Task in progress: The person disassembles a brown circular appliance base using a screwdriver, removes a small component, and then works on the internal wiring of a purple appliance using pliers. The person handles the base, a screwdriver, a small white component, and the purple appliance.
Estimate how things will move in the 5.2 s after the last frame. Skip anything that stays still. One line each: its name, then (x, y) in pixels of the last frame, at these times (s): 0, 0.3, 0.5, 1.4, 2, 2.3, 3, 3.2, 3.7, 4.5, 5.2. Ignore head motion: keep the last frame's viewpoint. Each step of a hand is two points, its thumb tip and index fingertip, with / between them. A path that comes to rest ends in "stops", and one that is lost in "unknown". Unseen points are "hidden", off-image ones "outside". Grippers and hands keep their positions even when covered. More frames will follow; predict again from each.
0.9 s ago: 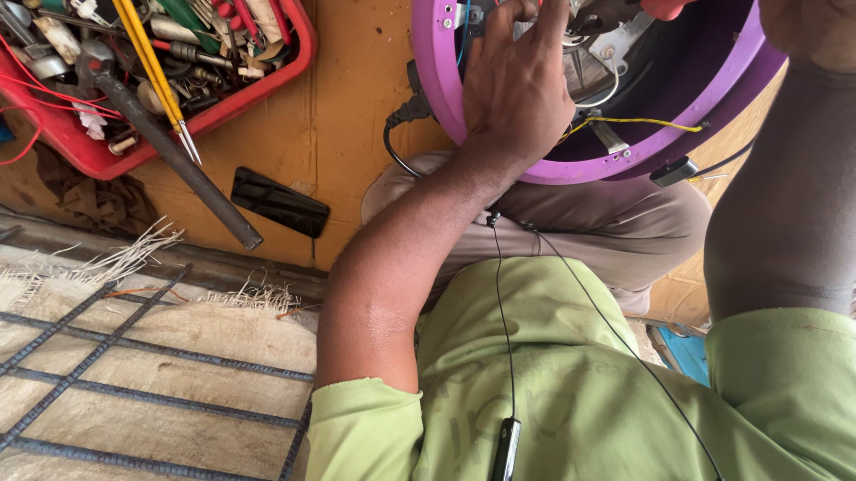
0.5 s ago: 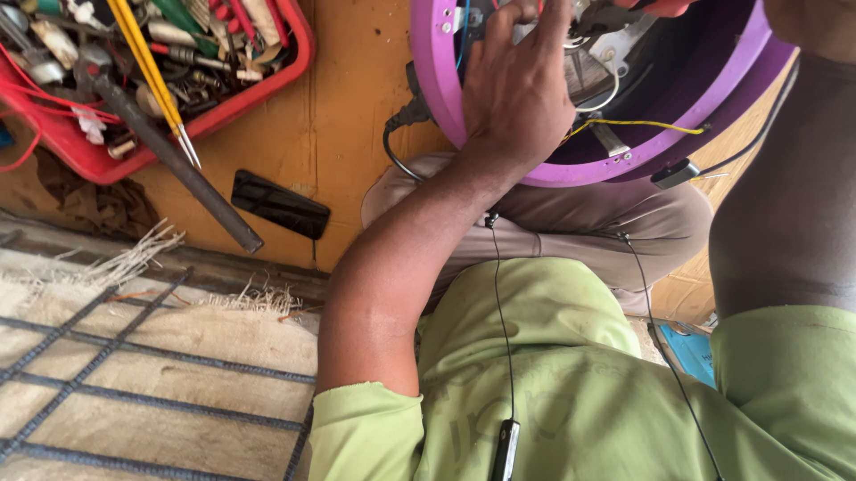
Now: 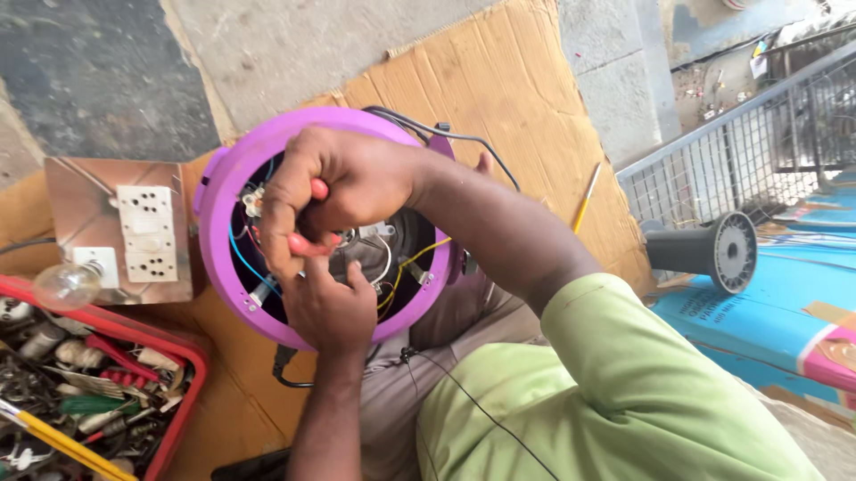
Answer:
purple round appliance: (330, 230) (334, 228) (332, 234) (319, 226) (306, 225) (308, 216) (304, 212) (298, 216) (313, 175) (320, 209) (334, 202)
red-handled pliers: (312, 224) (331, 231) (339, 235) (608, 270) (530, 335) (529, 334) (531, 331) (527, 332) (522, 308) (375, 216) (343, 228)
left hand: (354, 265)/(330, 239) (363, 266)/(325, 238) (360, 271)/(325, 242) (227, 277)/(184, 258) (254, 268)/(250, 292) (265, 265)/(261, 272) (270, 271)/(263, 277) (268, 270)/(264, 274) (283, 267)/(250, 248) (293, 222)/(286, 199) (300, 217)/(302, 205)
right hand: (304, 254)/(276, 264) (343, 255)/(316, 273) (345, 254)/(311, 281) (594, 279)/(554, 232) (486, 329)/(488, 312) (486, 332)/(486, 319) (499, 323)/(489, 327) (496, 322)/(486, 329) (513, 319)/(485, 312) (407, 230)/(378, 184) (387, 222)/(371, 209)

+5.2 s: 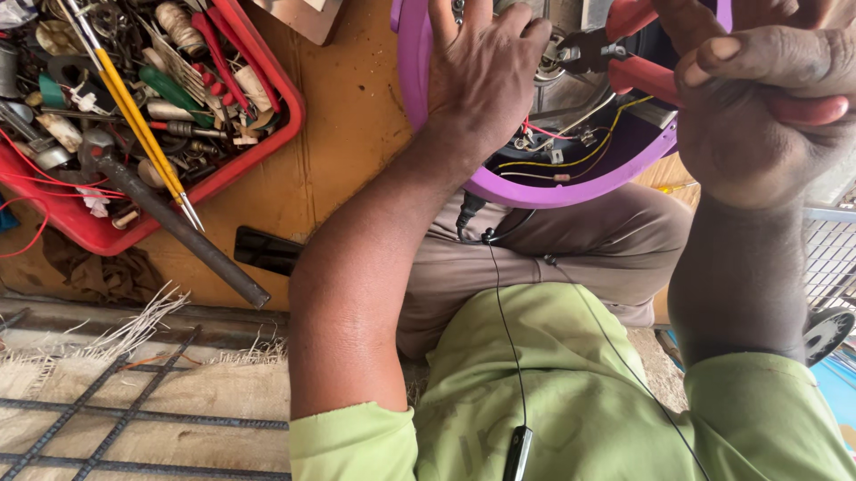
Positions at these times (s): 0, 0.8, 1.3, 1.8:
red-handled pliers: (645, 53) (628, 66) stops
right hand: (693, 79)/(726, 38) (690, 72)/(692, 91) (685, 73)/(689, 104) (677, 107)/(672, 125)

